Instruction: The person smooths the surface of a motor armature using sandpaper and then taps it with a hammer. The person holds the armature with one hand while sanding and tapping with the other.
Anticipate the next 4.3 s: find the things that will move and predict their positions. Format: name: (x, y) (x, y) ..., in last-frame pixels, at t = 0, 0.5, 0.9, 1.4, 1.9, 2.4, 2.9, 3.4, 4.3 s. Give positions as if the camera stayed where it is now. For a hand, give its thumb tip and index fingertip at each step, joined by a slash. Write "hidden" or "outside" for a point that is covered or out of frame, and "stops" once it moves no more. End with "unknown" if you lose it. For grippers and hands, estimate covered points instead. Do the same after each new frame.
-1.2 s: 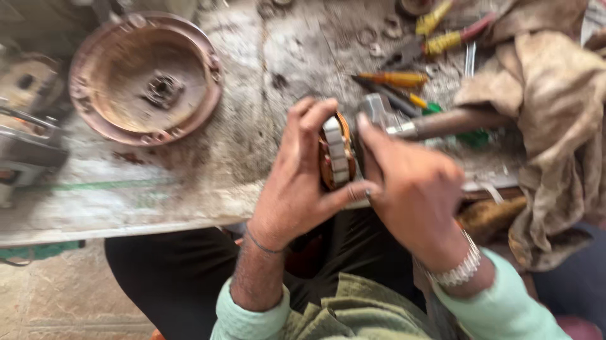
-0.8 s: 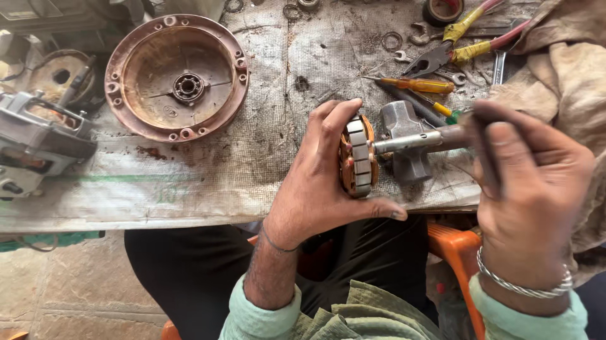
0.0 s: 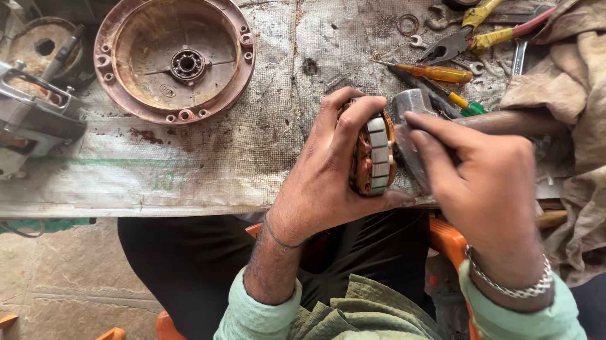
folded dark sandpaper strip: (412, 157) (404, 150) (397, 146) (401, 146) (405, 161) (417, 143) (425, 137) (428, 127) (415, 150)
left hand: (404, 203)/(376, 103) (389, 193)/(382, 112) (388, 194)/(386, 108) (388, 191)/(387, 106) (385, 194)/(386, 105) (411, 222)/(379, 108) (417, 217)/(374, 102) (415, 222)/(377, 96) (387, 197)/(396, 120)
right hand: (425, 140)/(422, 121) (388, 116)/(391, 107) (409, 136)/(409, 128) (401, 122)/(402, 112) (407, 132)/(405, 117) (422, 124)/(422, 108) (427, 122)/(427, 114) (434, 111)/(434, 100) (415, 126)/(417, 116)

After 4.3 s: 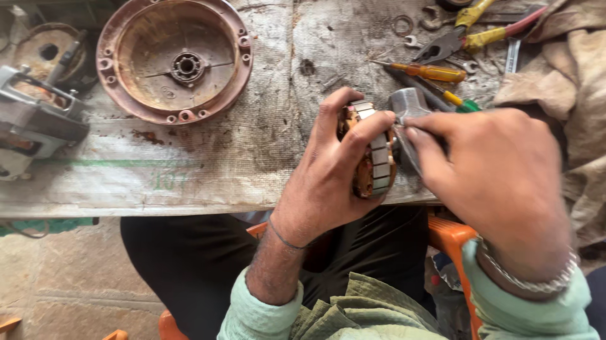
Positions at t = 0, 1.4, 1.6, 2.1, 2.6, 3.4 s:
folded dark sandpaper strip: (408, 147) (403, 142) (446, 139) (511, 104) (529, 108) (425, 135)
left hand: (382, 193)/(388, 116) (379, 192)/(387, 113) (381, 191)/(387, 110) (382, 190)/(385, 107) (391, 194)/(380, 109) (394, 190)/(363, 90)
right hand: (408, 123)/(410, 114) (403, 118)/(405, 110) (462, 113)/(444, 101) (530, 74)/(478, 71) (555, 71)/(514, 70) (433, 109)/(427, 91)

